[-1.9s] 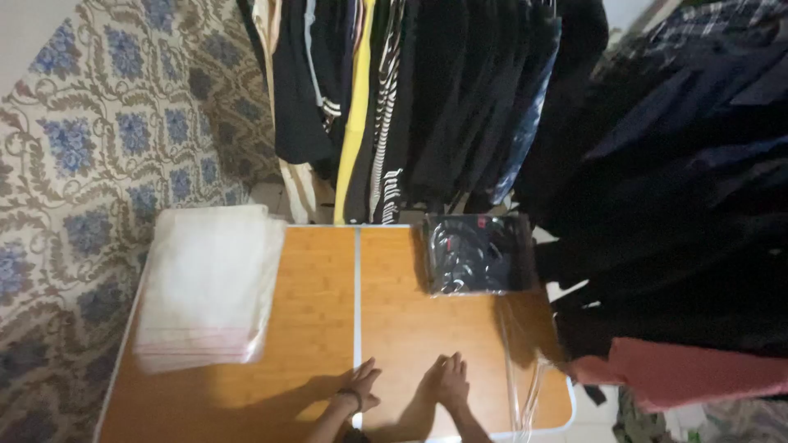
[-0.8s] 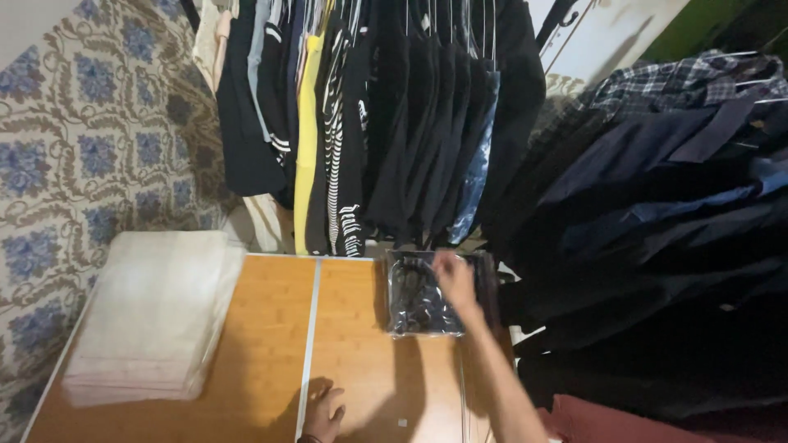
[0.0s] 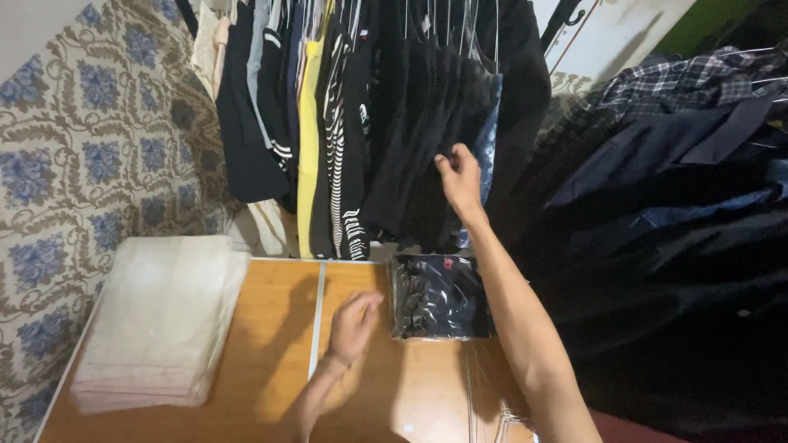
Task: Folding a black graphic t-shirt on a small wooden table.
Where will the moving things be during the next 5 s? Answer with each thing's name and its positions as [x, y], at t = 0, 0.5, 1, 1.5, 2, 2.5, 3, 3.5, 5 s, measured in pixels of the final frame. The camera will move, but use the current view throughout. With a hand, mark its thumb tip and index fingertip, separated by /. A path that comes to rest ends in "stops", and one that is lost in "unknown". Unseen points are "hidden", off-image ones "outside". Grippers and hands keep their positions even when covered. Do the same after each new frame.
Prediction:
black graphic t-shirt: hidden hidden hidden hidden hidden [445, 141] [434, 149] [440, 175] [411, 350]
white wire hanger: hidden hidden hidden hidden hidden hidden [466, 25] [474, 44] [476, 247]
left hand: [375, 304]/[381, 297] [443, 147]/[432, 127] [412, 168]/[399, 130] [445, 179]/[425, 146] [427, 176]/[428, 148] [438, 172]/[445, 138] [416, 211]/[419, 183] [383, 274]/[379, 250] [330, 314]/[345, 301]
right hand: [439, 155]/[447, 158] [442, 164]/[445, 150] [509, 166]/[516, 153] [478, 174]/[472, 163] [447, 145]/[455, 121] [441, 79]/[457, 66] [446, 55]/[456, 66] [482, 120]/[490, 128] [536, 369]/[518, 351]

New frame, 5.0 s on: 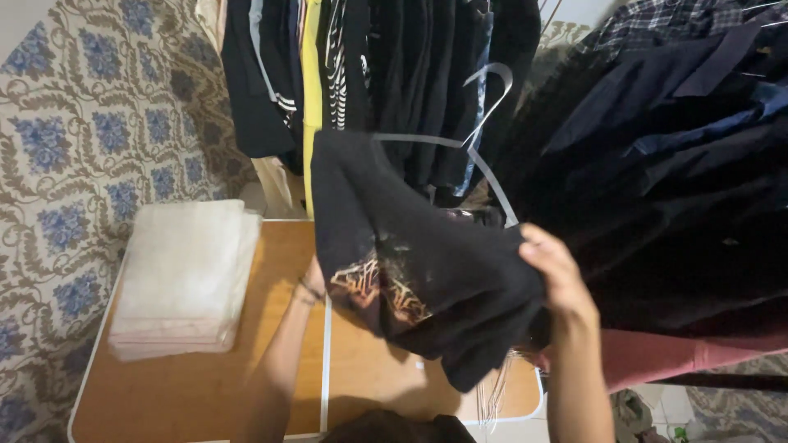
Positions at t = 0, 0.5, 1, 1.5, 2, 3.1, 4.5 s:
black graphic t-shirt: [412, 265] [364, 332] [372, 343] [366, 339] [372, 345] [370, 339] [375, 353]
white wire hanger: [468, 148] [426, 245] [403, 300] [398, 291] [384, 304] [443, 313] [497, 361]
left hand: [336, 248]/[349, 238] [301, 330]/[323, 330] [315, 341]/[316, 345] [310, 337]/[306, 339] [335, 307]/[328, 302] [311, 324]/[315, 330] [308, 346]/[314, 355]
right hand: [524, 249]/[508, 240] [431, 320]/[427, 324] [428, 353]/[426, 355] [423, 342]/[416, 346] [425, 350]/[420, 352] [448, 314]/[442, 327] [507, 364]/[500, 367]

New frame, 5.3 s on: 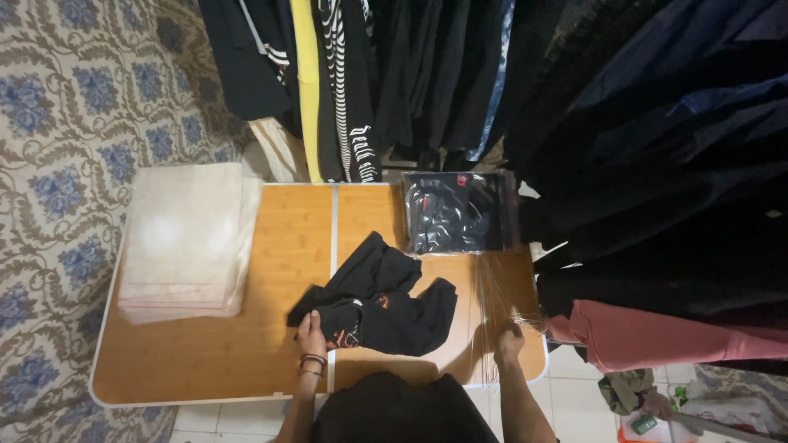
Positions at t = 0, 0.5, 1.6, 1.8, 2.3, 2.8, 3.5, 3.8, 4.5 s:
black graphic t-shirt: [376, 308] [379, 309] [380, 303] [376, 296] [384, 303] [386, 292] [398, 285] [389, 276] [381, 306]
left hand: [314, 309]/[321, 315] [320, 309]/[328, 313] [366, 306]/[362, 304] [383, 316]/[379, 308] [350, 309]/[345, 301] [388, 318]/[380, 309] [338, 318]/[334, 303] [287, 280]/[280, 268] [265, 333]/[263, 328]
right hand: [509, 323]/[506, 317] [511, 311]/[512, 311] [420, 321]/[422, 290] [371, 331]/[369, 312] [408, 302]/[406, 293] [392, 318]/[392, 309] [436, 270]/[451, 254] [484, 249]/[508, 229] [492, 295]/[508, 287]

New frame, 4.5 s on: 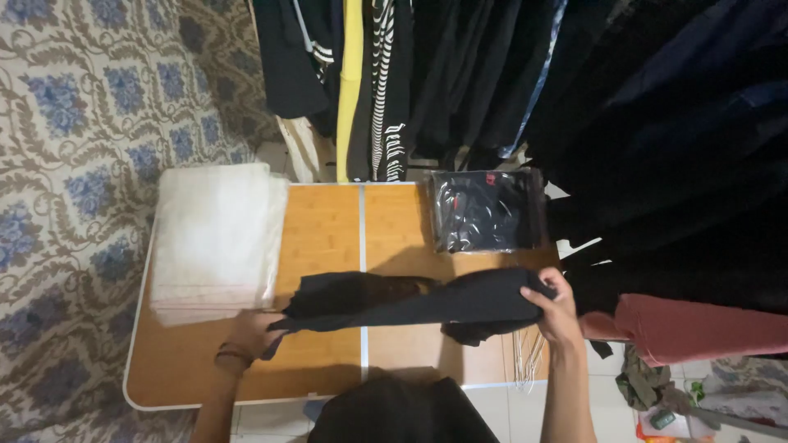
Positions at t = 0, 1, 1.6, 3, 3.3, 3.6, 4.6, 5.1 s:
black graphic t-shirt: [412, 302] [352, 315] [339, 298] [344, 307] [343, 298] [343, 296] [344, 306] [349, 309]
left hand: [293, 329]/[290, 323] [211, 268]/[208, 261] [247, 309]/[213, 302] [247, 379]/[228, 374] [232, 353]/[223, 353] [235, 352]/[215, 348] [241, 389]/[238, 383] [275, 386]/[255, 391]
right hand: [524, 291]/[539, 283] [474, 258]/[480, 240] [430, 295]/[435, 272] [457, 364]/[460, 345] [469, 314]/[468, 307] [458, 330]/[472, 325] [472, 344]/[471, 351] [462, 366]/[470, 376]

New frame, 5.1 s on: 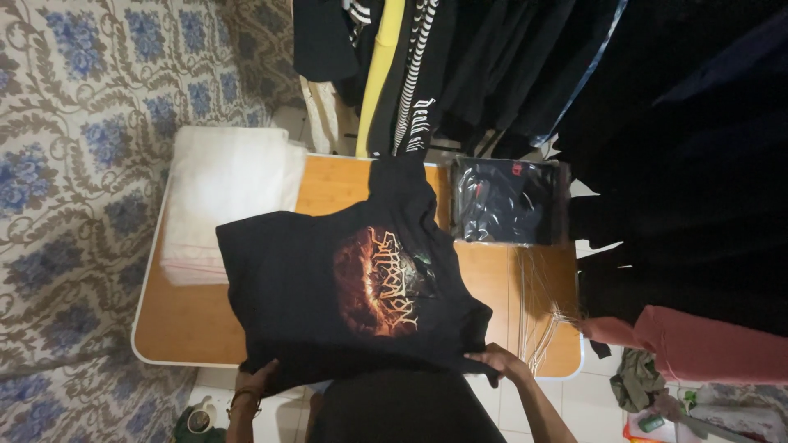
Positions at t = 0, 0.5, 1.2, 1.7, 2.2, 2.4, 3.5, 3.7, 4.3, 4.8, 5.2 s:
black graphic t-shirt: [357, 289] [355, 287] [332, 179] [336, 181] [340, 248] [339, 253] [340, 268] [337, 269] [337, 267] [337, 265] [334, 247]
left hand: [278, 358]/[257, 360] [257, 383]/[252, 355] [127, 141]/[131, 139] [170, 226]/[164, 233] [238, 320]/[219, 330] [239, 334]/[228, 343] [218, 342]/[208, 352] [216, 343]/[199, 354] [206, 353]/[193, 352] [177, 340]/[181, 342] [146, 296]/[149, 296]
right hand: [466, 357]/[473, 368] [473, 340]/[483, 340] [513, 113]/[501, 117] [499, 196]/[501, 192] [450, 299]/[449, 302] [457, 315]/[456, 325] [458, 332]/[465, 323] [430, 312]/[434, 296] [464, 302]/[477, 289] [439, 365]/[443, 358] [491, 294]/[494, 300]

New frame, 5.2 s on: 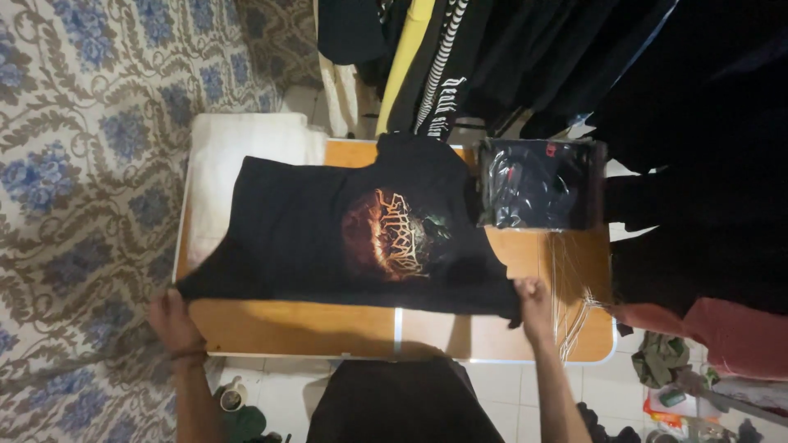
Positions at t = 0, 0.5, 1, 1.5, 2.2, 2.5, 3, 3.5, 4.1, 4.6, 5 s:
black graphic t-shirt: [359, 236] [346, 182] [340, 157] [344, 168] [361, 251] [364, 251] [364, 259] [360, 267] [362, 261] stops
left hand: [173, 291]/[176, 291] [63, 164]/[76, 172] [47, 118]/[54, 132] [44, 233]/[30, 205] [250, 344]/[246, 345] [254, 354]/[250, 356] [242, 364]/[241, 368] [242, 375]/[237, 373] [291, 348]/[266, 332] [286, 347]/[255, 346] [257, 354]/[241, 369]
right hand: [520, 279]/[522, 285] [630, 133]/[627, 114] [617, 66]/[622, 57] [665, 144]/[672, 136] [505, 346]/[507, 334] [486, 333]/[486, 335] [491, 352]/[487, 356] [471, 310]/[473, 302] [482, 277]/[495, 258] [485, 293]/[507, 274] [475, 362]/[492, 350]

